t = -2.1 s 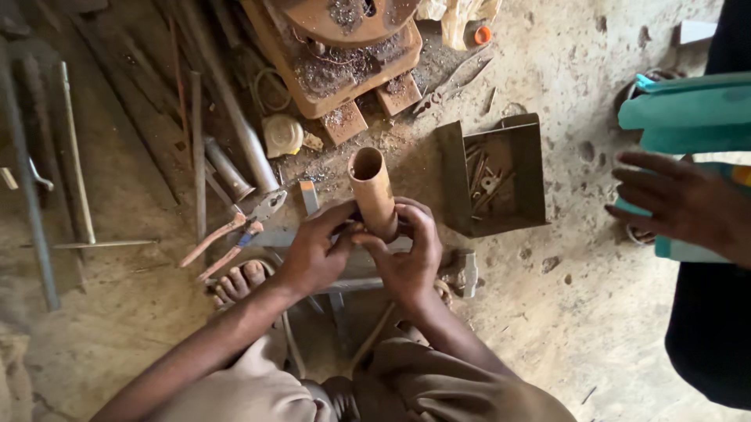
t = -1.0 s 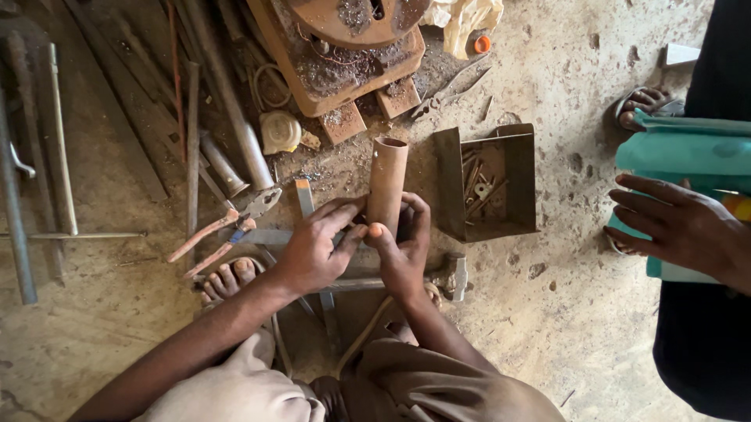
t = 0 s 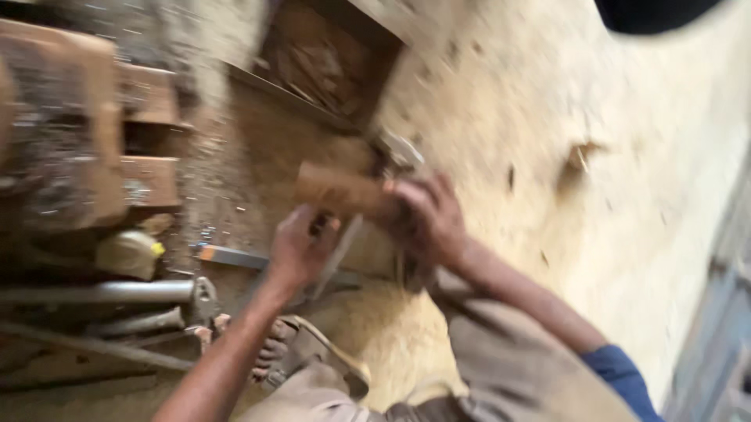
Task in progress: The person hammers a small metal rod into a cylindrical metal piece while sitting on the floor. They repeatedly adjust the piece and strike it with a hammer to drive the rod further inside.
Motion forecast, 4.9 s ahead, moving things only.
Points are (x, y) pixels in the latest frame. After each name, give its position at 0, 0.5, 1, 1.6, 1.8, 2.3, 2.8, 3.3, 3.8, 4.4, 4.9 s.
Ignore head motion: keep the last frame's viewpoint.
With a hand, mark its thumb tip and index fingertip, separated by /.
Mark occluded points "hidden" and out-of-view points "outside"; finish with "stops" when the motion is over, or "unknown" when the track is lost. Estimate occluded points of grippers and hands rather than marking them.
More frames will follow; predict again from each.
short rusty metal pipe: (350, 193) (493, 210) (503, 207) (503, 207) (499, 207) (497, 206) (493, 204) (495, 200) (493, 197) (487, 200) (481, 200)
thin metal punch rod: hidden (530, 184) (530, 184) (527, 195) (531, 206) (525, 206) (536, 193) (564, 180) (536, 188) (526, 201) (524, 201)
left hand: (336, 223)/(328, 214) (338, 273)/(328, 252) (436, 268)/(423, 241) (499, 231)/(470, 212) (488, 231)/(469, 215) (486, 230)/(468, 220) (483, 230)/(466, 217) (486, 230)/(472, 213) (486, 228)/(472, 210) (483, 229)/(469, 212) (479, 229)/(464, 213)
right hand: (389, 217)/(395, 187) (476, 222)/(501, 220) (497, 213)/(505, 207) (512, 193)/(507, 186) (517, 206)/(514, 199) (511, 207)/(511, 195) (525, 190)/(516, 185) (553, 190)/(547, 182) (528, 199)/(525, 190) (508, 203)/(506, 197) (507, 201)/(506, 193)

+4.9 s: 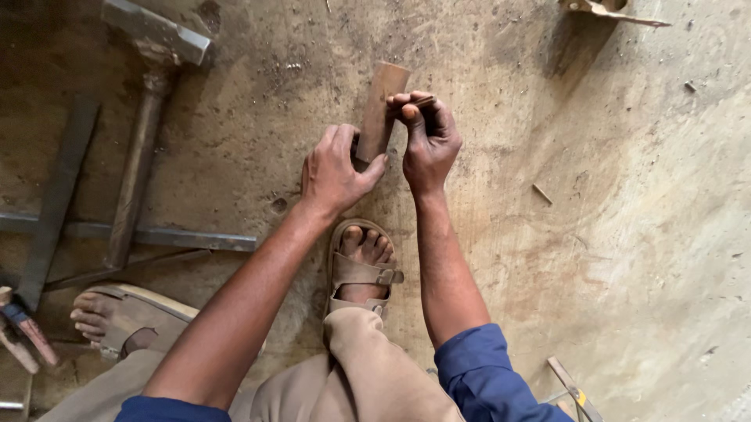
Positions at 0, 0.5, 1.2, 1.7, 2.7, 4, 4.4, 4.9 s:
thin metal punch rod: (414, 104) (405, 109) (397, 115) (398, 109) hidden hidden hidden hidden
steel-headed sledge hammer: (156, 75) (156, 75) (158, 60) (202, 64) (401, 126) (329, 159) (230, 126) (247, 122)
left hand: (383, 161)/(356, 136) (384, 160)/(358, 135) (181, 82)/(122, 49) (209, 91)/(192, 63) (397, 152)/(373, 137) (322, 187)/(297, 176) (248, 138)/(212, 132) (262, 145)/(224, 110)
right hand: (410, 108)/(413, 95) (399, 112)/(402, 99) (392, 115)/(392, 103) (393, 110)/(394, 103) (396, 113)/(403, 89) (417, 124)/(412, 118) (415, 115)/(415, 110) (402, 98)/(410, 82)

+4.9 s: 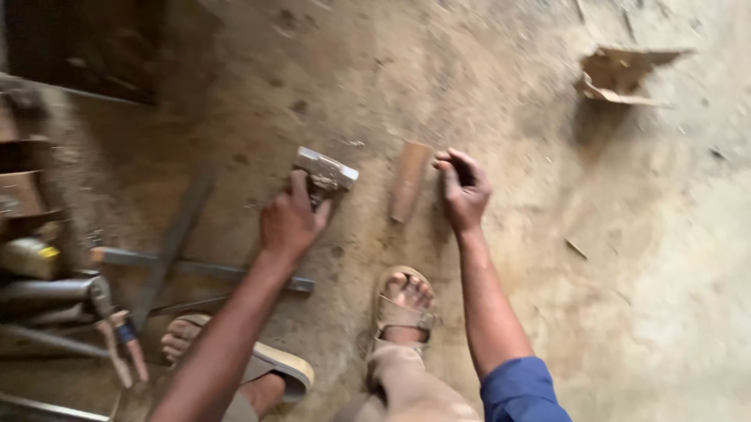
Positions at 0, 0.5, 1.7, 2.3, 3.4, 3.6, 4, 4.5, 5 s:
thin metal punch rod: hidden hidden hidden (437, 171) (424, 173) (415, 170) (427, 160) (438, 167) (436, 170)
left hand: (327, 201)/(301, 175) (246, 122)/(224, 122) (411, 186)/(405, 175) (315, 195)/(302, 186) (319, 201)/(298, 187) (323, 208)/(302, 195) (356, 205)/(339, 186) (403, 211)/(391, 176) (404, 210)/(391, 175)
right hand: (444, 164)/(451, 151) (408, 188)/(433, 139) (416, 194)/(421, 175) (443, 172)/(444, 161) (416, 179)/(424, 165) (414, 180)/(414, 169) (433, 169)/(434, 158) (431, 171)/(432, 159) (428, 175)/(431, 165)

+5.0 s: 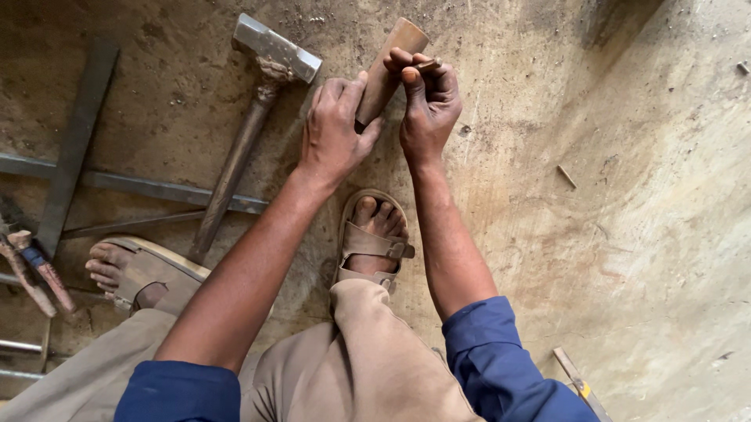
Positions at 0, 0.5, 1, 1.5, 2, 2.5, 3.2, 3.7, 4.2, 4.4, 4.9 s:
short rusty metal pipe: (387, 74) (388, 72) (388, 72) (388, 71) (383, 69) (395, 58) (403, 52) stops
thin metal punch rod: (420, 67) (423, 66) (419, 67) (420, 68) (400, 75) (384, 68) hidden hidden hidden hidden (427, 70)
steel-headed sledge hammer: (269, 84) (269, 84) (269, 84) (269, 84) (269, 84) (278, 76) (384, 87) (377, 84) (381, 91) (354, 80) (305, 70)
left hand: (377, 121)/(363, 72) (378, 123)/(362, 72) (377, 124)/(362, 71) (378, 125)/(362, 71) (352, 106)/(321, 58) (288, 98)/(276, 86) (389, 115)/(362, 88) (381, 116)/(354, 82) (398, 109)/(367, 68) (359, 121)/(328, 86) (309, 93)/(286, 63)
right hand: (410, 73)/(415, 60) (415, 71)/(421, 60) (405, 71)/(414, 67) (407, 70)/(417, 67) (393, 72)/(403, 65) (376, 72)/(384, 59) (381, 79)/(387, 59) (371, 82)/(377, 58) (372, 79)/(374, 71) (383, 73)/(382, 67) (419, 74)/(417, 63)

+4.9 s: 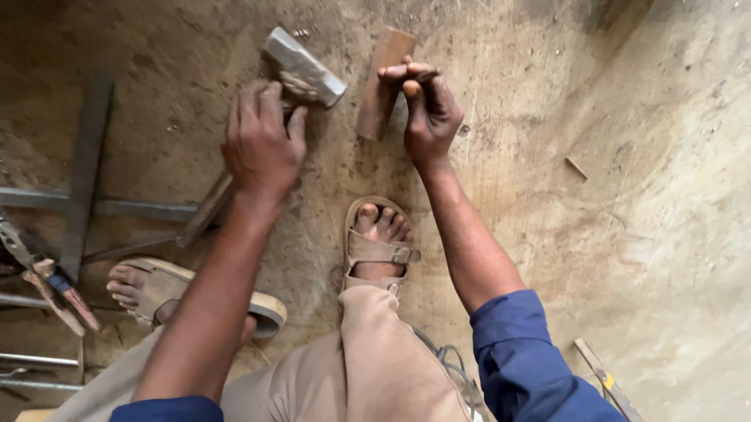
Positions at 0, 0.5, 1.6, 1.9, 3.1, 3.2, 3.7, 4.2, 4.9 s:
short rusty metal pipe: (384, 84) (396, 83) (388, 77) (422, 72) stops
thin metal punch rod: (417, 76) (444, 78) (403, 81) (396, 85) (429, 62) (423, 66) (415, 65) hidden hidden
steel-headed sledge hammer: (293, 87) (304, 103) (304, 103) (305, 97) (333, 92) (333, 95) (338, 96) (395, 105) (425, 153)
left hand: (300, 109)/(273, 82) (377, 135)/(364, 100) (368, 129)/(350, 94) (298, 128)/(280, 100) (343, 135)/(320, 124) (342, 139)/(321, 125) (346, 141)/(325, 129) (380, 153)/(357, 127) (386, 185)/(372, 141)
right hand: (408, 81)/(406, 70) (441, 82)/(438, 61) (395, 84)/(403, 66) (393, 77)/(386, 71) (420, 73)/(416, 55) (414, 75)/(411, 55) (403, 75)/(401, 59) (383, 95)/(391, 77) (382, 94)/(388, 69)

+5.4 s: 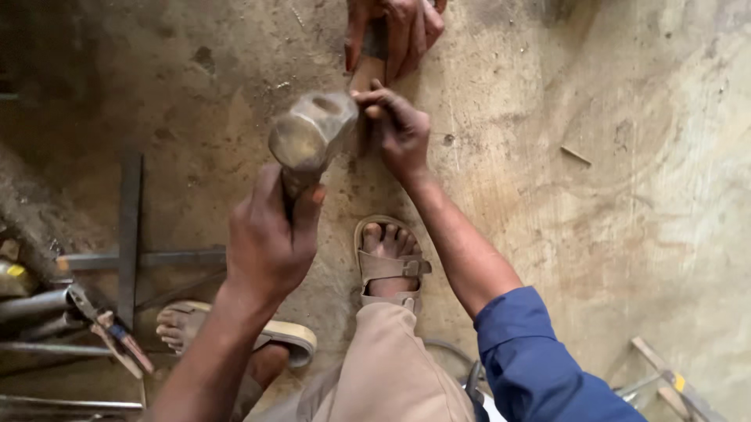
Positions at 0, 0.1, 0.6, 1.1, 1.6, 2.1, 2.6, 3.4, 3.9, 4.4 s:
short rusty metal pipe: (366, 100) (366, 100) (366, 100) (366, 100) (366, 100) (366, 100) (374, 125) (520, 192) (427, 122) (428, 103)
thin metal punch rod: (366, 103) (389, 85) (389, 97) (377, 104) (365, 112) (452, 114) (449, 126) (516, 213) (490, 146) (453, 154)
steel-headed sledge hammer: (309, 143) (305, 141) (315, 150) (361, 151) (303, 129) (249, 119) (256, 128) stops
left hand: (319, 181)/(292, 160) (321, 186)/(294, 167) (329, 193)/(301, 176) (354, 200)/(329, 168) (316, 193)/(287, 173) (257, 152)/(232, 148) (377, 153)/(351, 111) (437, 258)/(430, 217) (395, 169)/(386, 131) (394, 163)/(391, 124)
right hand: (374, 91)/(372, 88) (381, 95)/(376, 88) (379, 102)/(375, 92) (364, 129)/(364, 126) (370, 113)/(363, 106) (451, 117)/(449, 105) (452, 125)/(447, 116) (517, 241)/(499, 201) (491, 147)/(493, 136) (444, 155)/(451, 146)

